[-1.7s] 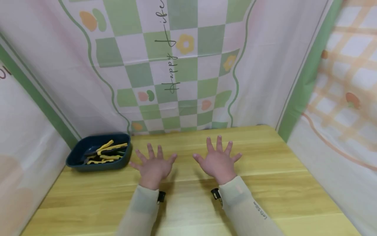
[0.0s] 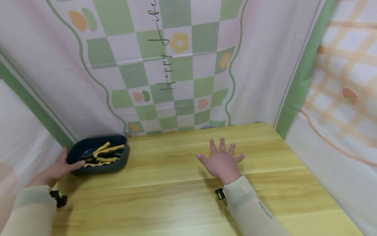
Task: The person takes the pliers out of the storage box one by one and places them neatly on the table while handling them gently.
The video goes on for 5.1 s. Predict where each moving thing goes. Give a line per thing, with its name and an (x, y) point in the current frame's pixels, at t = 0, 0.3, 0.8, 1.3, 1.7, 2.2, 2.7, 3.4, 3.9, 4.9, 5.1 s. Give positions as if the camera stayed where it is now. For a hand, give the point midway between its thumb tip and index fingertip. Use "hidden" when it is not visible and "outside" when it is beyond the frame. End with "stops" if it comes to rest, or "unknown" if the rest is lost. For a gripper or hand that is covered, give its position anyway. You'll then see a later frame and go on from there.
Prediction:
dark blue storage box: (98, 155) (99, 155) (100, 155) (102, 156) (102, 156) (106, 155) (117, 155) (135, 154) (149, 157) (158, 164) (158, 164)
large yellow and black pliers: (106, 151) (107, 151) (107, 151) (110, 152) (109, 152) (114, 152) (124, 151) (141, 151) (155, 154) (164, 161) (164, 161)
yellow and black spring pliers: (96, 157) (97, 157) (97, 158) (99, 159) (99, 158) (103, 158) (114, 158) (131, 157) (144, 161) (152, 169) (152, 169)
left hand: (82, 155) (84, 156) (87, 158) (87, 159) (88, 159) (92, 158) (103, 158) (122, 157) (136, 158) (139, 166) (140, 166)
right hand: (212, 147) (212, 147) (209, 148) (212, 147) (211, 148) (213, 147) (215, 147) (215, 148) (217, 148) (220, 147) (220, 147)

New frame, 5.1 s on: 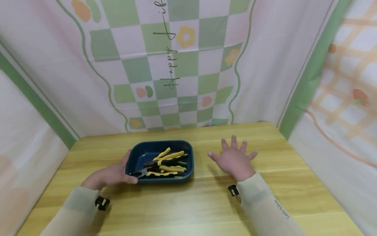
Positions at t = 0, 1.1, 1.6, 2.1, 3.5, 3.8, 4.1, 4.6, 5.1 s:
dark blue storage box: (160, 161) (175, 170) (177, 171) stops
large yellow and black pliers: (167, 159) (180, 167) (182, 168) (183, 170) (182, 170) (182, 170) (182, 170) (183, 171) (182, 174)
yellow and black spring pliers: (155, 167) (167, 176) (169, 178) stops
left hand: (142, 164) (156, 172) stops

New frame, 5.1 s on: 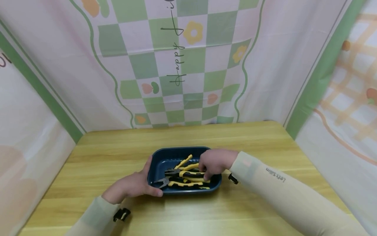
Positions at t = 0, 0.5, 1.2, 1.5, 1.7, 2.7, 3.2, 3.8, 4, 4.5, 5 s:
large yellow and black pliers: (188, 172) (188, 171) (187, 166) (189, 158) (191, 152) (217, 138) (226, 150) (228, 155) (228, 156) (225, 159) (223, 159)
right hand: (211, 178) (213, 177) (216, 170) (218, 166) (219, 163) (229, 142) (234, 152) (237, 159) (238, 160) (236, 164) (229, 155)

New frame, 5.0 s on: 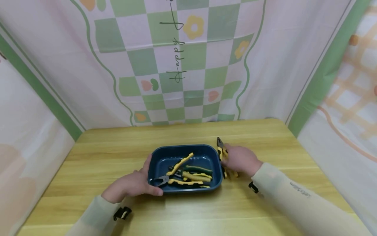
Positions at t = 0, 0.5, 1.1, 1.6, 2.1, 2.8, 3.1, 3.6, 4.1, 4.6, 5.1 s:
large yellow and black pliers: (224, 157) (231, 161) (236, 161) (261, 161) (288, 162) (301, 162) (301, 162) (302, 162) (302, 162) (305, 163) (305, 163)
right hand: (230, 154) (235, 163) (243, 165) (265, 158) (289, 161) (305, 162) (305, 164) (306, 164) (303, 158) (284, 140) (248, 134)

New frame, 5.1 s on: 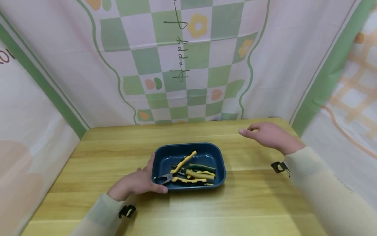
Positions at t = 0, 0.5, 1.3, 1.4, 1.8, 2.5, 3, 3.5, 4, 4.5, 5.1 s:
yellow and black spring pliers: (180, 173) (180, 173) (180, 173) (180, 173) (179, 173) (181, 176) (181, 174) (182, 170) (185, 158) (190, 143) (212, 134)
right hand: (251, 132) (211, 135) (193, 150) (193, 151) (195, 159) (199, 167) (201, 166) (203, 163) (206, 155) (211, 151) (226, 146)

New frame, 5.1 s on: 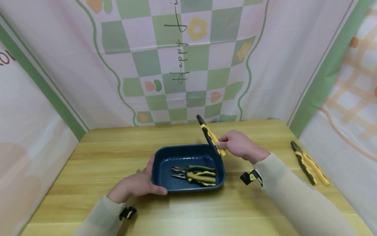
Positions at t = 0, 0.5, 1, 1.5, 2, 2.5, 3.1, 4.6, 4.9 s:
yellow and black spring pliers: (211, 135) (233, 141) (235, 152) (236, 155) (236, 156) (237, 158) (243, 161) (285, 163) (289, 163)
right hand: (225, 147) (247, 152) (250, 160) (252, 164) (245, 158) (242, 163) (248, 164) (285, 163) (289, 164)

